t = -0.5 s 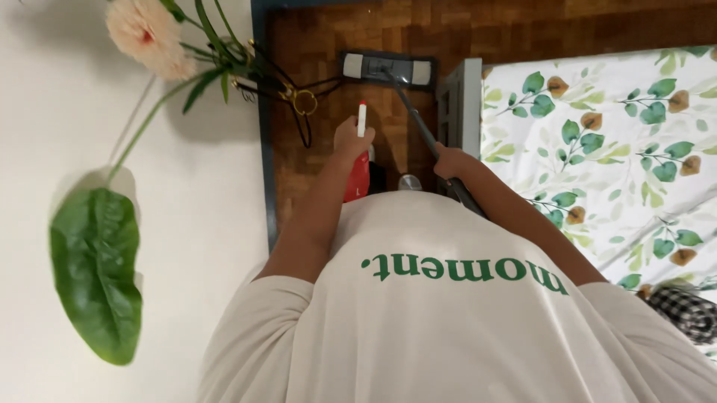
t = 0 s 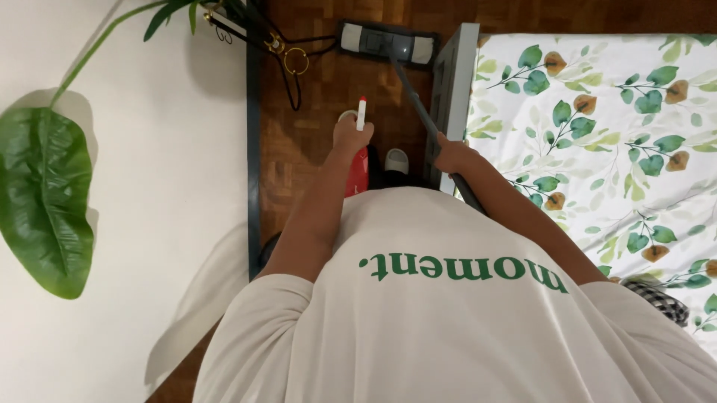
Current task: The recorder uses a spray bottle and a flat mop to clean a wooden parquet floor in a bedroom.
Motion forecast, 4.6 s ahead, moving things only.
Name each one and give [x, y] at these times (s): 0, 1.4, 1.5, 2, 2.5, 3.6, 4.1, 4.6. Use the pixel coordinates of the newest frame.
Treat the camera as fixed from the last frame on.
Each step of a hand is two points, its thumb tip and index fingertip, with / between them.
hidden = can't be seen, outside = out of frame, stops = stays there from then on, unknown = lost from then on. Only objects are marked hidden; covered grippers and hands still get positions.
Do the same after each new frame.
red spray bottle with white nozzle: [358, 159] [335, 151] [327, 147] [302, 130] [288, 119] [326, 108] [343, 110] [311, 112]
grey flat mop: [388, 45] [376, 8] outside outside outside outside outside outside
left hand: [363, 123]/[359, 126] [339, 119]/[338, 118] [334, 113]/[332, 114] [313, 96]/[309, 97] [296, 86]/[294, 84] [337, 76]/[332, 70] [355, 79]/[350, 73] [320, 81]/[315, 74]
right hand: [440, 165]/[440, 135] [418, 107]/[423, 96] [411, 95]/[414, 90] [402, 54]/[407, 59] [367, 69]/[371, 69] [390, 51]/[400, 47] [451, 70]/[467, 59] [369, 59]/[375, 43]

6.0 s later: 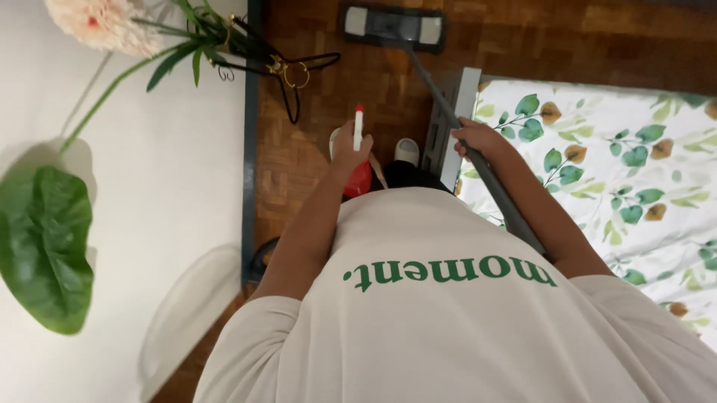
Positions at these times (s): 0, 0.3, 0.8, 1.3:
red spray bottle with white nozzle: [358, 166] [360, 170] [340, 207] [323, 222]
grey flat mop: [393, 27] [400, 29] [385, 89] [346, 143]
left hand: [384, 127]/[374, 119] [382, 142]/[373, 132] [358, 185]/[354, 172] [335, 200]/[330, 188]
right hand: [443, 136]/[454, 121] [437, 150]/[448, 132] [407, 205]/[421, 186] [387, 231]/[394, 206]

